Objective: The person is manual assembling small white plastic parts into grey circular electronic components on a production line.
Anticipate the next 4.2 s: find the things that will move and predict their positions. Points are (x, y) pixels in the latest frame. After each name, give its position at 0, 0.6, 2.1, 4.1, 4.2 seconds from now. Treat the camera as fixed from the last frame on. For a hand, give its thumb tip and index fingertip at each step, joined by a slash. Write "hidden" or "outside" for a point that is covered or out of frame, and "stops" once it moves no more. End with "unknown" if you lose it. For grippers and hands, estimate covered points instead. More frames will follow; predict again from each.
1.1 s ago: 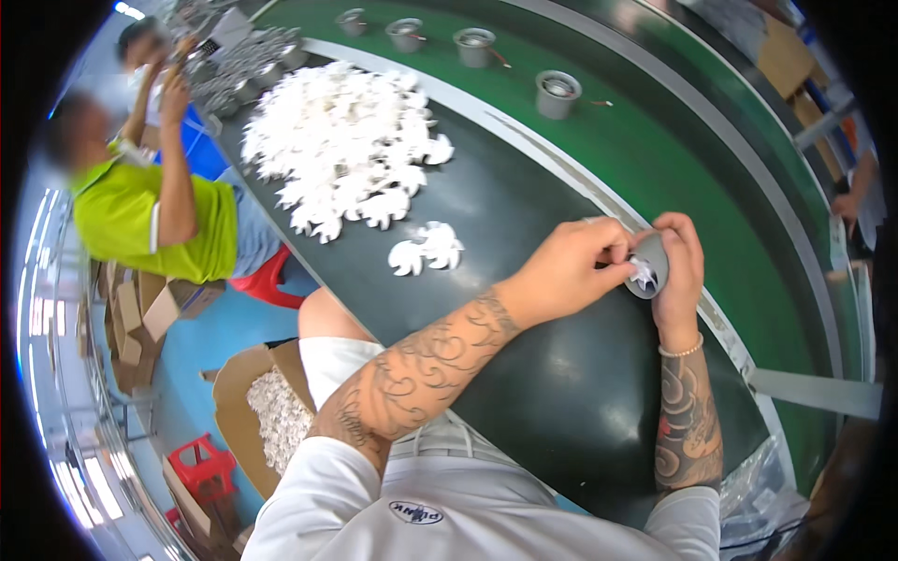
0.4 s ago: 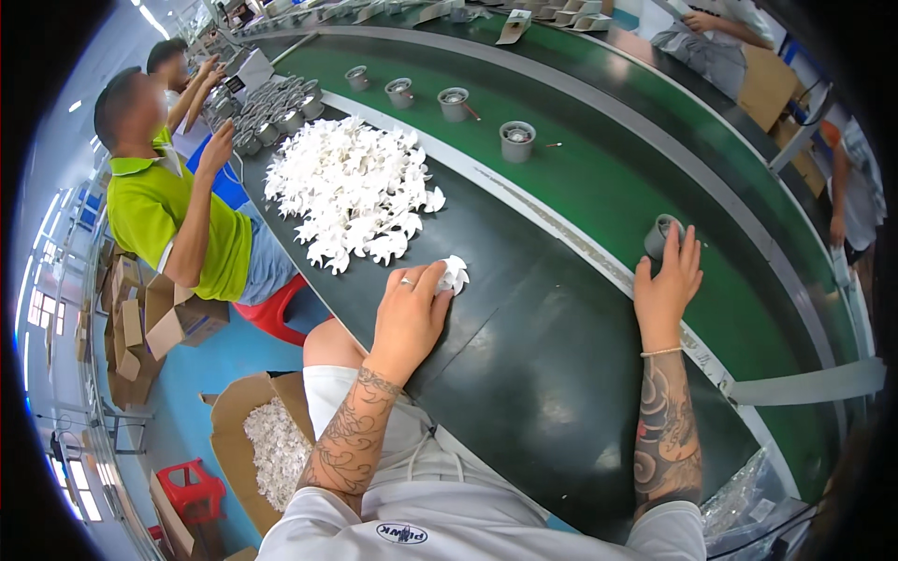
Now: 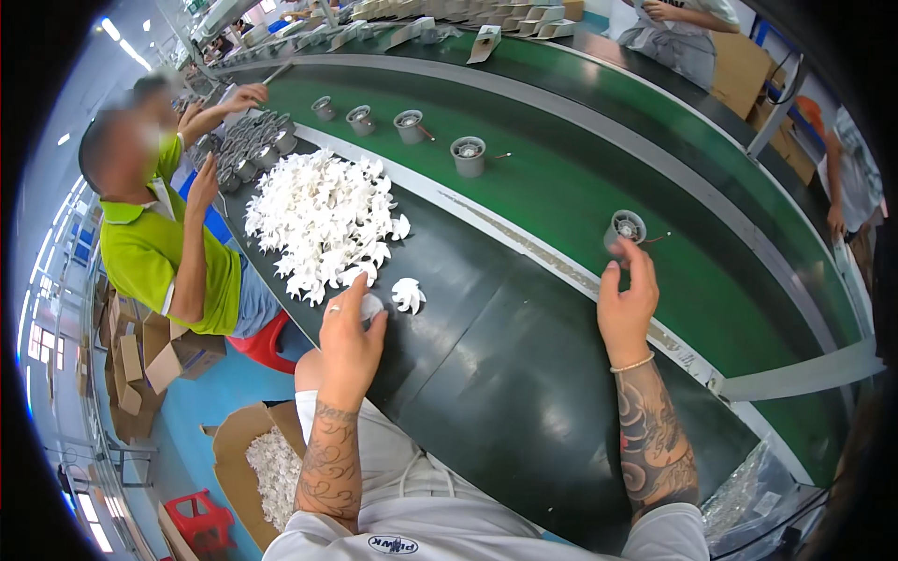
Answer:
small white plastic fan impeller: (369, 307) hidden (559, 280) stops
left hand: (381, 313)/(365, 275) (562, 302)/(583, 264) (566, 303)/(564, 277) (567, 314)/(551, 293) (567, 315)/(551, 293)
right hand: (617, 265)/(624, 238) (571, 278)/(544, 287) (576, 279)/(545, 279) (577, 281)/(545, 288) (577, 281)/(545, 288)

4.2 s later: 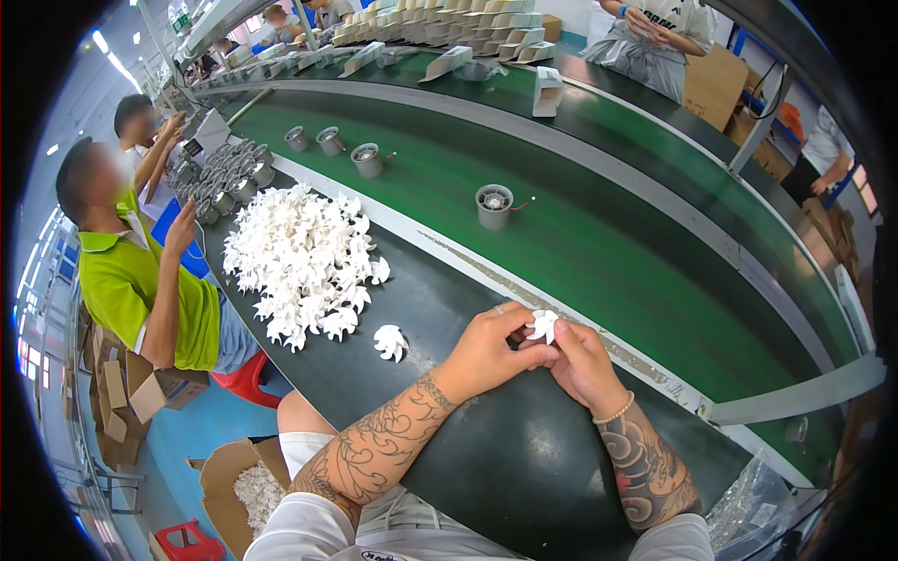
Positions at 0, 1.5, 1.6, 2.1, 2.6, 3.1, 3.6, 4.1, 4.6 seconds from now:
small white plastic fan impeller: (542, 325) (541, 324) (541, 324) (541, 321) (530, 328) (540, 330) (549, 330) (558, 330) (560, 337)
left hand: (553, 357)/(535, 334) (544, 342)/(546, 323) (546, 342)/(548, 321) (540, 329)/(545, 314) (544, 336)/(547, 315) (543, 339)/(553, 310) (546, 345)/(555, 325) stops
right hand: (562, 322)/(529, 330) (559, 321)/(529, 330) (558, 324)/(530, 328) (548, 330)/(524, 330) (537, 343)/(526, 321) (553, 329)/(541, 308) (552, 325)/(542, 305) (550, 333)/(533, 320) (545, 342)/(528, 330)

